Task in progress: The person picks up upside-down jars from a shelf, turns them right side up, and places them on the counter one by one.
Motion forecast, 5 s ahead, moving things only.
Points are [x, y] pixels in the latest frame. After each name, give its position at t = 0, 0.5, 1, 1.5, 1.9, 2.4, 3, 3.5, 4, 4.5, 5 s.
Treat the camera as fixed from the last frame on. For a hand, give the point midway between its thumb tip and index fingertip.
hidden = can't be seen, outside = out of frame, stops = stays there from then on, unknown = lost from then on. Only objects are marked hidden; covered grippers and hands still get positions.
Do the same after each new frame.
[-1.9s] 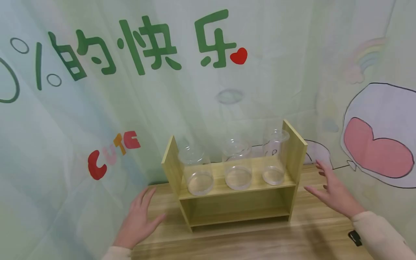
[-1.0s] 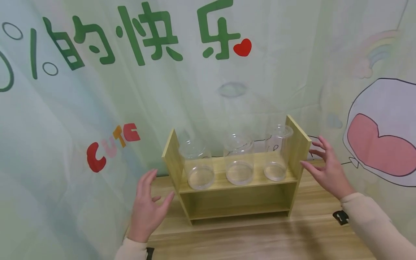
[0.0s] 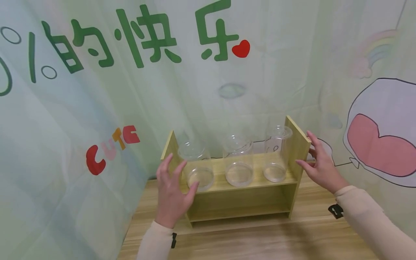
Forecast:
clear plastic jar with lid: [196, 165] [196, 165] [196, 165] [196, 165] [197, 165] [198, 167] [200, 171] [203, 177] [209, 185] [216, 193] [222, 201]
left hand: [185, 171] [193, 164] [196, 160] [195, 160] [195, 161] [192, 164] [187, 169] [186, 176] [189, 186] [195, 193] [196, 199]

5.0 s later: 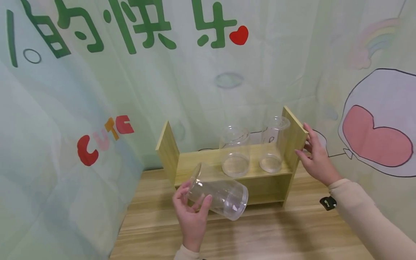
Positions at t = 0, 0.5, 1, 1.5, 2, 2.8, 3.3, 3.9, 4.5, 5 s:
clear plastic jar with lid: [218, 193] [221, 196] [225, 198] [228, 197] [231, 197] [235, 198] [238, 199] [242, 201] [246, 202] [247, 203]
left hand: [192, 191] [194, 196] [197, 198] [200, 199] [202, 200] [206, 202] [208, 205] [211, 208] [216, 209] [217, 210]
right hand: [290, 138] [292, 144] [293, 168] [272, 192] [255, 204] [251, 207] [253, 205] [255, 206] [260, 209] [260, 210]

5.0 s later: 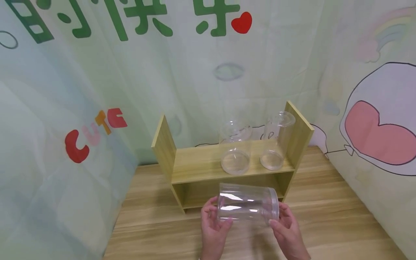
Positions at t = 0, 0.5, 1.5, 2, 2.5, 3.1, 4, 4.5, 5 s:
clear plastic jar with lid: [248, 203] [249, 204] [259, 205] [262, 209] [265, 211] [269, 212] [279, 219] [286, 221] [289, 222]
left hand: [217, 211] [218, 213] [219, 210] [205, 199] [182, 181] [165, 171] [156, 161] [155, 152] [157, 151]
right hand: [262, 211] [265, 211] [276, 208] [278, 211] [278, 211] [277, 213] [279, 217] [282, 222] [282, 224]

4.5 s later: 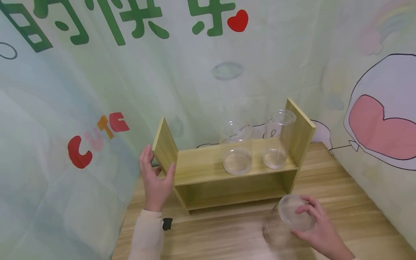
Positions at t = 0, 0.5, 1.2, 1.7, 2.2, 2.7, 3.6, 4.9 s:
clear plastic jar with lid: [289, 221] [292, 222] [293, 224] [292, 224] [292, 224] [291, 230] stops
right hand: [285, 222] [285, 224] [286, 224] [284, 220] [283, 220] [280, 202] [252, 173] [229, 146]

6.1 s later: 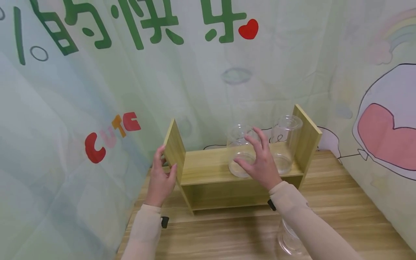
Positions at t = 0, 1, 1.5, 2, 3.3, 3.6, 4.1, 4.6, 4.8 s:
clear plastic jar with lid: [242, 150] [246, 154] [249, 158] [247, 166] [244, 196] [242, 201] [241, 206] [239, 211] [240, 211]
right hand: [232, 148] [239, 153] [247, 155] [249, 163] [251, 186] [250, 189] [249, 192] [247, 197] [248, 199]

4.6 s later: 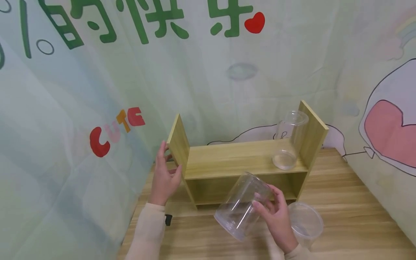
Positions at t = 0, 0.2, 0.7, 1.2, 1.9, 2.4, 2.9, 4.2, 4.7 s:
clear plastic jar with lid: [242, 207] [243, 207] [244, 206] [244, 207] [241, 209] [239, 216] [238, 219] [227, 214] [224, 213]
left hand: [167, 154] [167, 156] [173, 163] [193, 184] [215, 210] [220, 218] [224, 222] [206, 209] [199, 205]
right hand: [251, 193] [252, 195] [255, 194] [254, 195] [251, 198] [248, 200] [247, 202] stops

